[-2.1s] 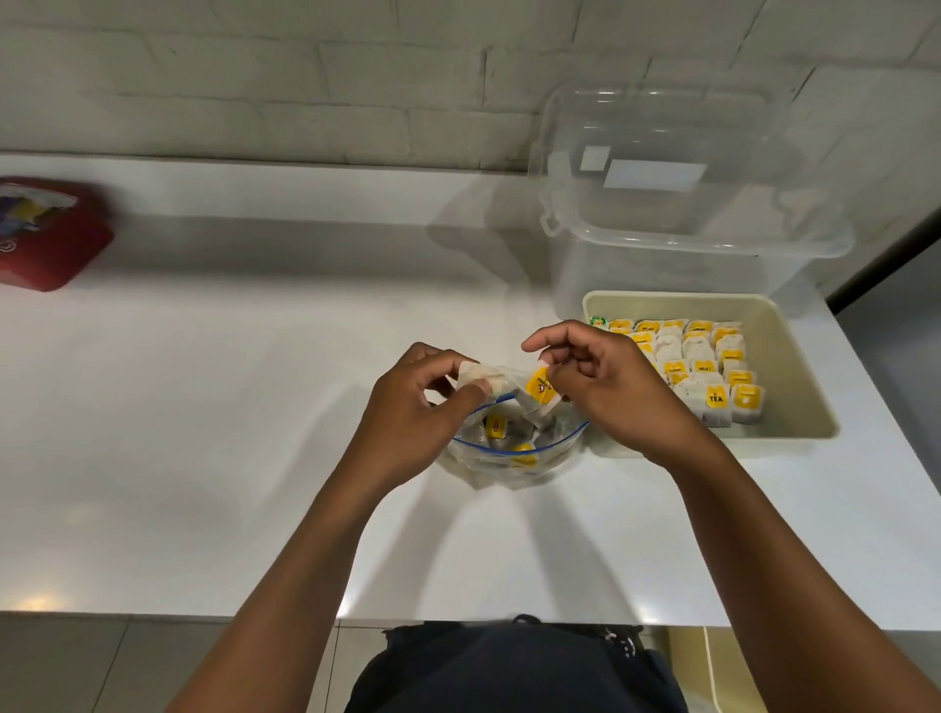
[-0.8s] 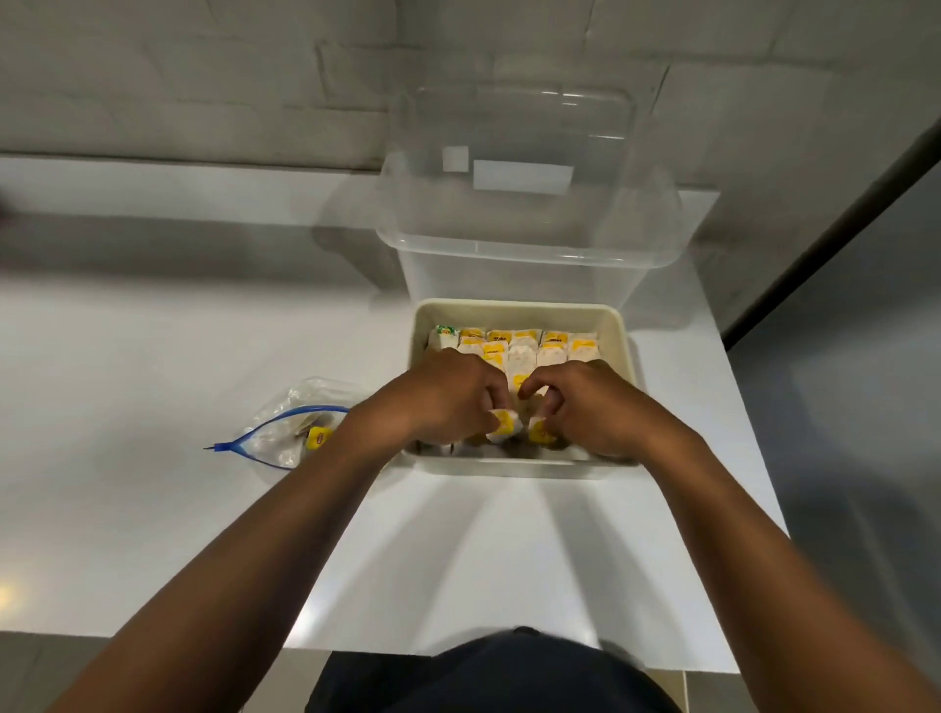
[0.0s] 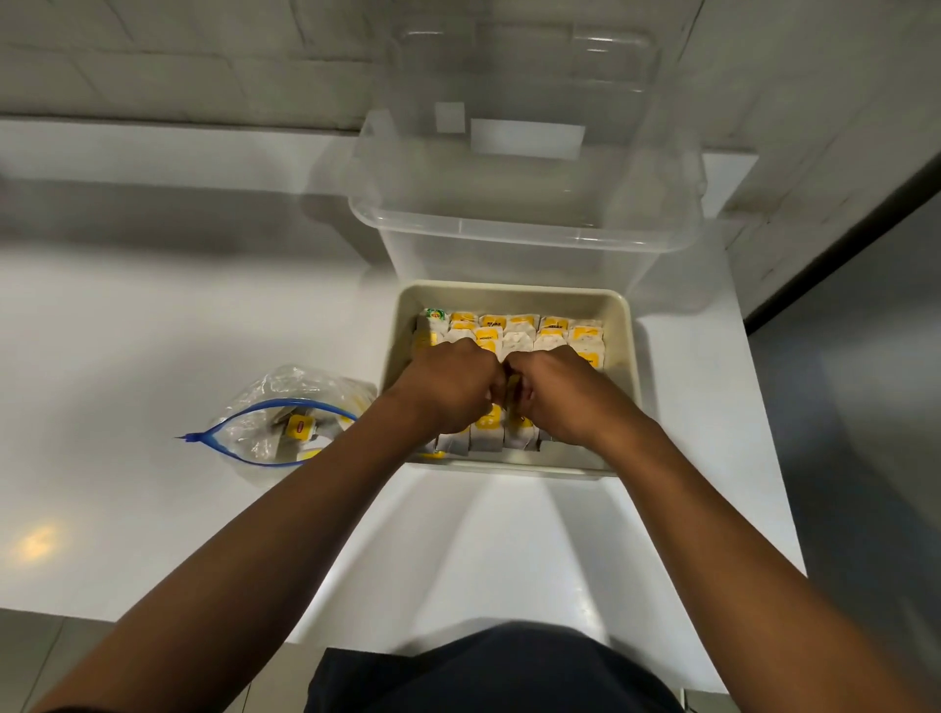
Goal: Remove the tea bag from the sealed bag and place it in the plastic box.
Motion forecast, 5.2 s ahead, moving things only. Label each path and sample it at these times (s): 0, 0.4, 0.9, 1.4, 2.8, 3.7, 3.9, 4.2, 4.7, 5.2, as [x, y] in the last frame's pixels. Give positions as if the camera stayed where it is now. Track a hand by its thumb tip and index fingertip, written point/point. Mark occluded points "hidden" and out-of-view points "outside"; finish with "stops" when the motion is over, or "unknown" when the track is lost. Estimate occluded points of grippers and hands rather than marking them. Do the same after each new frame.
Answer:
clear zip bag with blue seal: [287, 422] [287, 422] [287, 422] [302, 447] [247, 403] [255, 429] stops
tea bag with yellow tag: [488, 426] [488, 426] [454, 428] stops
tea bag with yellow tag: [520, 429] [521, 426] [492, 427] stops
plain white tea bag: hidden hidden hidden hidden hidden hidden hidden [180, 411] [168, 409] [145, 383]
tea bag with yellow TEA tag: hidden hidden hidden hidden hidden [196, 420] [202, 414] [216, 416] [212, 406] [222, 391]
left hand: [487, 391]/[499, 397] [493, 395]/[500, 389] [470, 371]/[476, 364] [255, 421]/[275, 423] [203, 456]/[223, 449] [185, 426]/[182, 432] [198, 426]/[186, 438] [183, 408]/[177, 433] [161, 395]/[166, 403] [127, 369]/[137, 379]
right hand: [529, 396]/[507, 394] [535, 385]/[507, 387] [498, 368]/[470, 357] [310, 416]/[283, 419] [245, 416]/[253, 424] [209, 414]/[200, 418] [205, 415]/[201, 404] [216, 397]/[216, 398] [216, 384]/[218, 389] [241, 369]/[229, 377]

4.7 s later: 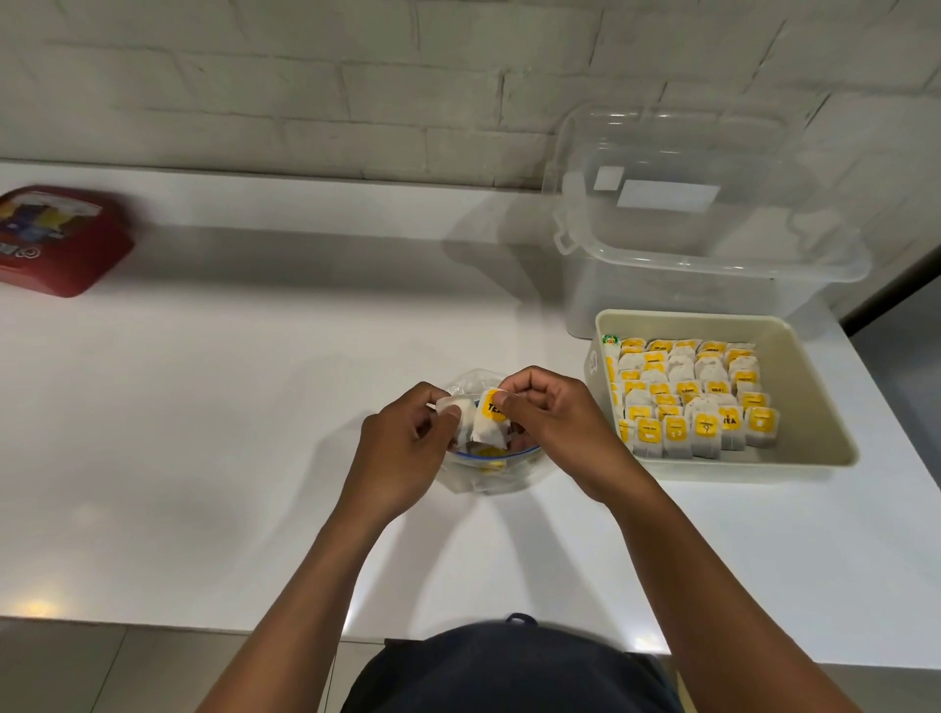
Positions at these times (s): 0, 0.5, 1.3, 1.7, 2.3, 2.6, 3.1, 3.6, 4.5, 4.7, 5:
plain white tea bag: [456, 419] [449, 394] [460, 359] [616, 338] [839, 340] [774, 378] [746, 444] [734, 444] stops
tea bag with yellow TEA tag: [493, 416] [502, 402] [549, 384] [608, 412] [808, 397] [790, 410] [779, 422] [782, 445] [763, 438] stops
left hand: [448, 406]/[453, 413] [431, 382]/[444, 390] [444, 343]/[460, 347] [599, 327]/[609, 326] [843, 320]/[837, 327] [766, 382]/[773, 388] [751, 432]/[757, 432] [739, 415]/[736, 413] [728, 397]/[722, 392] [728, 396]/[722, 392] [745, 376]/[732, 374]
right hand: [498, 396]/[495, 400] [519, 382]/[511, 389] [564, 359]/[555, 357] [611, 376]/[596, 343] [815, 366]/[802, 350] [807, 393]/[792, 383] [805, 403]/[795, 408] [784, 390]/[773, 396] [749, 387]/[742, 390] [754, 387]/[741, 387] [789, 359]/[783, 373]

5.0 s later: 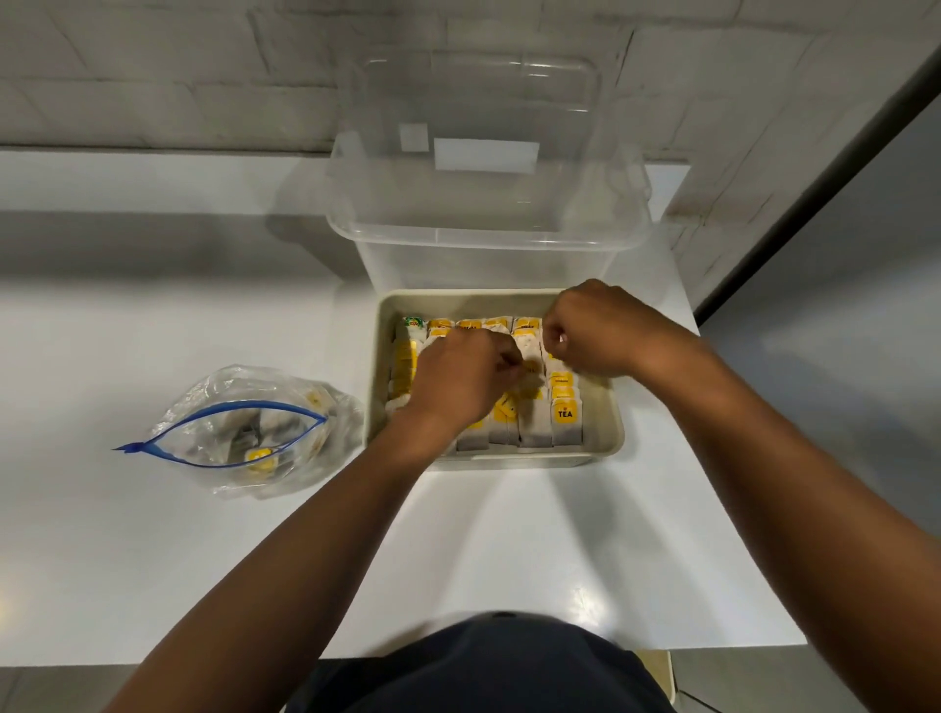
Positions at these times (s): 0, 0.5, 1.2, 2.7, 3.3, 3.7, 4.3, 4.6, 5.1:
clear zip bag with blue seal: [246, 431] [246, 431] [250, 423] [233, 415] stops
tea bag with yellow tag: hidden hidden hidden [158, 437] [167, 450] [151, 441] [132, 422] [120, 410] [282, 386]
tea bag with yellow tag: hidden hidden hidden hidden hidden [210, 438] [206, 415] [240, 399] [345, 371]
left hand: [521, 359]/[516, 357] [305, 412]/[309, 418] [205, 486]/[230, 484] [151, 452]/[154, 446] [169, 437]/[180, 438] [161, 428]/[169, 430] [152, 412]/[154, 390] [162, 415]/[160, 374] [299, 395]/[290, 332]
right hand: [563, 338]/[557, 354] [321, 395]/[315, 404] [265, 452]/[268, 428] [182, 430]/[194, 427] [216, 429]/[188, 396] [210, 438]/[192, 428] [216, 400]/[203, 402] [250, 378]/[235, 354] [355, 371]/[334, 352]

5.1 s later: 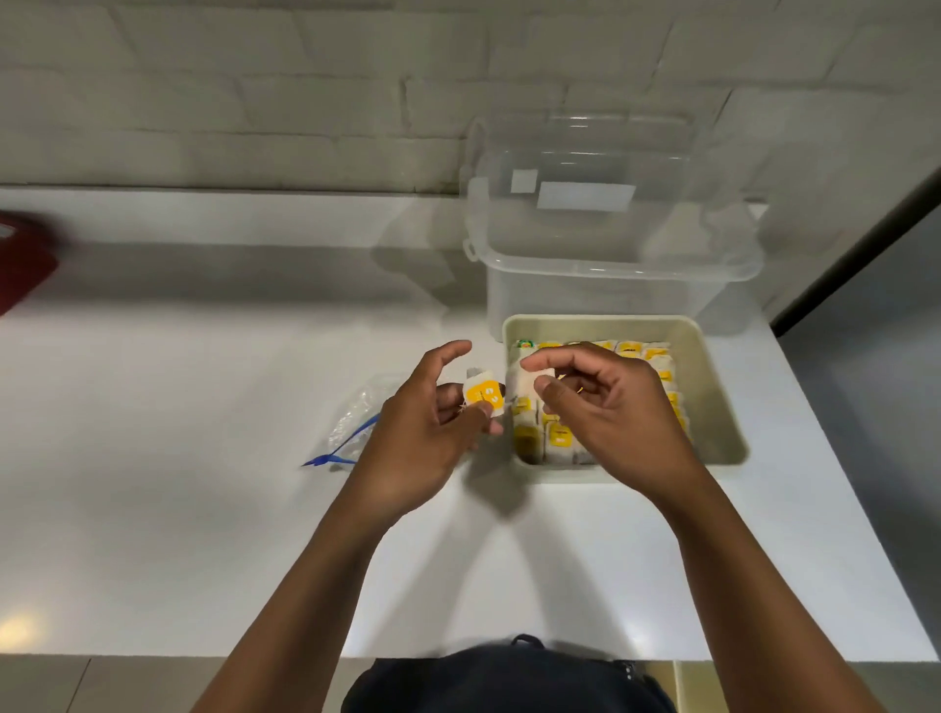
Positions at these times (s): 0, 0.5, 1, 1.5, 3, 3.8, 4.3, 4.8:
clear zip bag with blue seal: [357, 426] [357, 426] [357, 426] [357, 426] [357, 426] [408, 420] [394, 419] [393, 416]
tea bag with yellow tag: [484, 394] [564, 400] [570, 412] [552, 442] stops
tea bag with yellow tag: [529, 382] [615, 408] [609, 412] [596, 438] [588, 455] [587, 440] stops
left hand: [485, 404]/[475, 348] [568, 398]/[569, 395] [563, 408]/[565, 410] [554, 423]/[555, 415] [535, 390]/[533, 389] [373, 474]/[395, 460] [365, 477]/[378, 454] [326, 470]/[344, 450]
right hand: [542, 382]/[525, 366] [640, 401]/[629, 394] [619, 397]/[617, 400] [598, 417]/[601, 426] [568, 420]/[567, 409] [447, 451]/[407, 446] [378, 459]/[384, 461] [370, 447]/[370, 462]

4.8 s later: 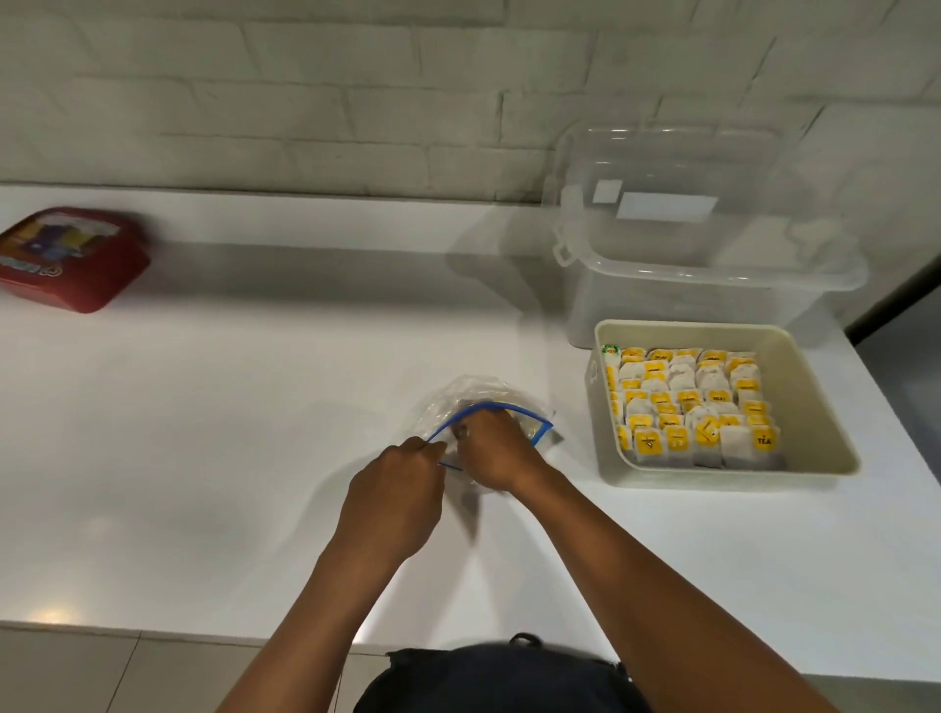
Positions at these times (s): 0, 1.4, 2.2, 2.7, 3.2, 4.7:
clear zip bag with blue seal: [482, 415] [473, 416] [461, 449] [495, 457] stops
tea bag with yellow tag: hidden hidden hidden [479, 407] [525, 393] [692, 414]
tea bag with yellow tag: hidden hidden hidden [506, 426] [565, 405] [741, 405]
left hand: [433, 462]/[445, 444] [445, 473]/[444, 454] [431, 448]/[438, 441] [471, 416]/[472, 396] [515, 396]/[537, 409] [693, 413]/[691, 409]
right hand: [465, 444]/[466, 458] [450, 437]/[458, 455] [450, 410]/[440, 404] [496, 397]/[487, 382] [569, 376]/[549, 380] [752, 397]/[744, 382]

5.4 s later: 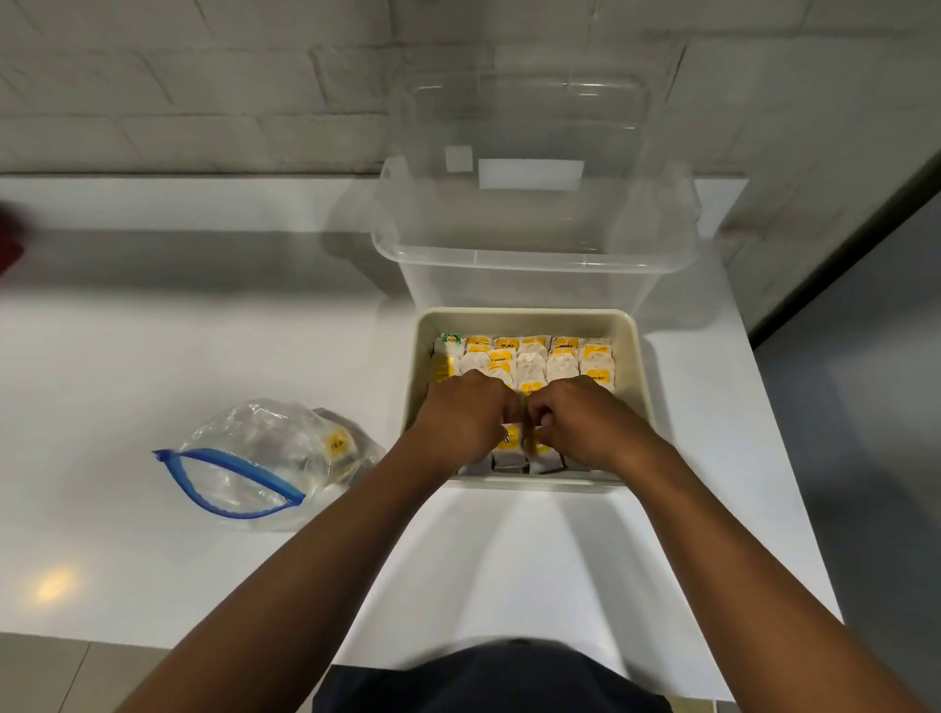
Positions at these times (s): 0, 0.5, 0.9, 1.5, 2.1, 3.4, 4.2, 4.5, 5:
clear zip bag with blue seal: [265, 462] [265, 462] [265, 462] [286, 445] [305, 429] [261, 432] stops
white tea bag: hidden hidden hidden hidden hidden [187, 421] [304, 407] [437, 415] [543, 429]
tea bag with yellow tag: hidden hidden hidden hidden hidden [234, 415] [355, 404] [480, 416] [601, 425]
left hand: [501, 425]/[515, 419] [512, 411]/[528, 395] [334, 443]/[346, 444] [269, 499]/[294, 459] [284, 474]/[296, 466] [189, 431]/[206, 417] [287, 378]/[306, 420] [446, 406]/[449, 418] [547, 421]/[552, 416]
right hand: [549, 432]/[544, 439] [540, 406]/[532, 405] [406, 429]/[389, 429] [278, 500]/[282, 468] [315, 461]/[321, 444] [249, 410]/[233, 412] [370, 387]/[371, 400] [489, 414]/[492, 400] [602, 417]/[586, 385]

